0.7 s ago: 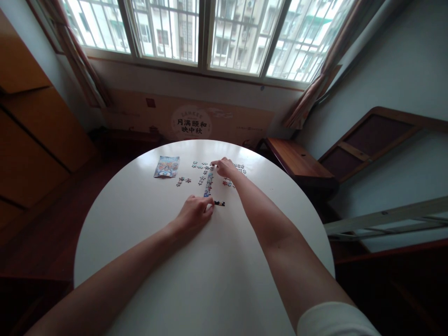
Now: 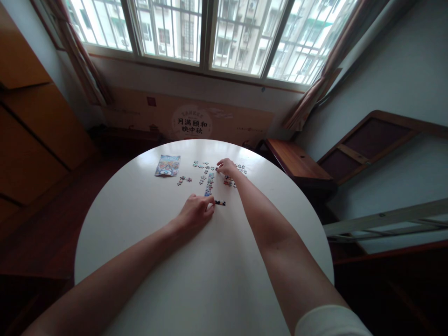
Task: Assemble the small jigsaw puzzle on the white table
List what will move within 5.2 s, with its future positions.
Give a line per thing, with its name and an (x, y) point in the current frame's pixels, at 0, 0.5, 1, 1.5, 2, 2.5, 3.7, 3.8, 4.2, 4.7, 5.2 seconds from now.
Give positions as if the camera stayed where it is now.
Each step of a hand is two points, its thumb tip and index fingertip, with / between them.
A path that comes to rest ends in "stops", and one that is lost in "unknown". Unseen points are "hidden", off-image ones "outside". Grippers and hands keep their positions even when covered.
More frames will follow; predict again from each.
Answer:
small jigsaw piece: (218, 170) (222, 172) (229, 196) (225, 202) stops

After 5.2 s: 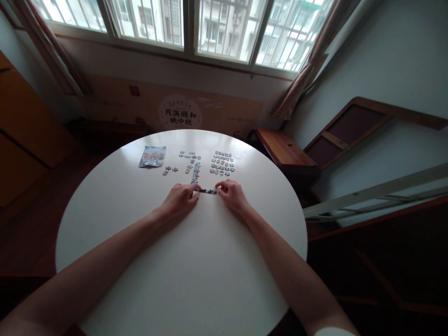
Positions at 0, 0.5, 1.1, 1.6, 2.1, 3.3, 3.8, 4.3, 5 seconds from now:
small jigsaw piece: (175, 170) (175, 170) (175, 170) (175, 170) hidden (184, 179) (188, 182) (189, 183) (202, 188)
left hand: (198, 194)/(201, 191) (198, 193)/(201, 188) (196, 191)/(199, 188) (193, 188)/(196, 183) (187, 181)/(187, 171) (186, 181)/(184, 180) (187, 183)/(185, 182) (188, 185)/(186, 182) (201, 190)/(201, 186)
right hand: (219, 189)/(215, 189) (219, 189)/(215, 189) (219, 190)/(215, 189) (219, 189)/(215, 189) (220, 190)/(215, 189) (219, 190)/(215, 189) (220, 190)/(215, 189) (220, 190)/(215, 189) (208, 192)/(204, 188)

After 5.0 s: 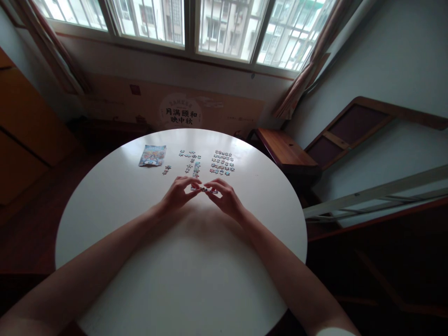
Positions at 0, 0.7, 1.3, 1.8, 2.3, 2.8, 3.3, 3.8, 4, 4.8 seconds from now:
small jigsaw piece: (202, 187) (217, 185) (215, 187) (214, 188) (214, 188) (214, 188) (214, 189) (215, 194) stops
left hand: (201, 189)/(201, 185) (203, 197)/(207, 191) (205, 205)/(211, 195) (205, 205)/(211, 196) (205, 205)/(211, 195) (205, 205)/(211, 195) (205, 206)/(211, 195) (205, 205)/(211, 194) (202, 196)/(206, 186) (196, 188)/(197, 187)
right hand: (208, 191)/(203, 187) (219, 184)/(216, 183) (217, 187)/(214, 185) (216, 188)/(215, 188) (217, 188)/(214, 188) (217, 188)/(214, 187) (217, 188)/(214, 187) (223, 183)/(218, 182) (226, 183)/(221, 182) (218, 189)/(213, 189)

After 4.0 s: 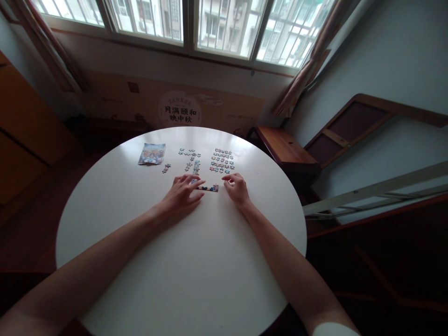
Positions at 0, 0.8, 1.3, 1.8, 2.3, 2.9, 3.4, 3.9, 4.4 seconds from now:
small jigsaw piece: (187, 169) (187, 169) (187, 169) (187, 169) (186, 173) (183, 178) (187, 179) (204, 189) (211, 183)
left hand: (202, 194)/(206, 184) (196, 186)/(197, 185) (193, 186)/(197, 182) (189, 181)/(192, 175) (186, 179)/(189, 173) (184, 179)/(181, 178) (184, 181)/(184, 179) (203, 190)/(203, 192) (198, 187)/(198, 180)
right hand: (226, 181)/(221, 180) (218, 187)/(213, 187) (215, 187)/(213, 191) (214, 183)/(213, 189) (213, 184)/(213, 191) (214, 183)/(213, 189) (214, 184)/(213, 190) (207, 191)/(204, 190) (214, 185)/(213, 186)

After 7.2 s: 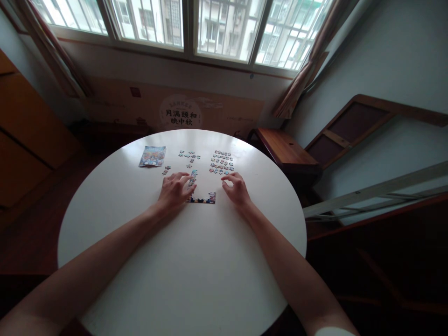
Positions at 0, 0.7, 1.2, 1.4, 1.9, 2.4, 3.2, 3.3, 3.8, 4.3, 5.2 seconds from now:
small jigsaw piece: (168, 168) (176, 175) (182, 179) (182, 180) (183, 181) (182, 181) (201, 185) (203, 188) (209, 184) (213, 187) (214, 190)
left hand: (195, 185)/(194, 179) (184, 179)/(183, 172) (186, 181)/(182, 179) (186, 181)/(182, 181) (185, 182)/(182, 181) (184, 184)/(182, 181) (200, 187)/(199, 187) (202, 189)/(201, 189) (204, 194)/(205, 189) (207, 210)/(215, 201) (207, 210)/(215, 201)
right hand: (224, 182)/(220, 181) (222, 185)/(219, 183) (222, 185)/(219, 184) (222, 185)/(219, 184) (222, 185)/(219, 185) (222, 185)/(218, 184) (209, 188)/(206, 185) (207, 190)/(204, 188) (212, 187)/(211, 188) (216, 188)/(214, 187) (217, 190)/(213, 190)

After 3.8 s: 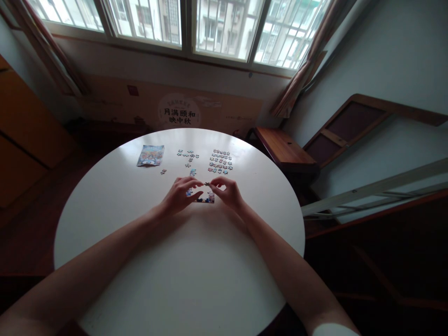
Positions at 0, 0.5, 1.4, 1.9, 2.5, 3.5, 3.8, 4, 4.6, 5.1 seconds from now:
left hand: (203, 193)/(204, 188) (205, 210)/(214, 200) (206, 209)/(214, 200) (206, 207)/(212, 198) (188, 184)/(194, 178) stops
right hand: (211, 186)/(210, 187) (215, 187)/(213, 187) (215, 189)/(212, 189) (221, 185)/(215, 185) (216, 189)/(211, 188) stops

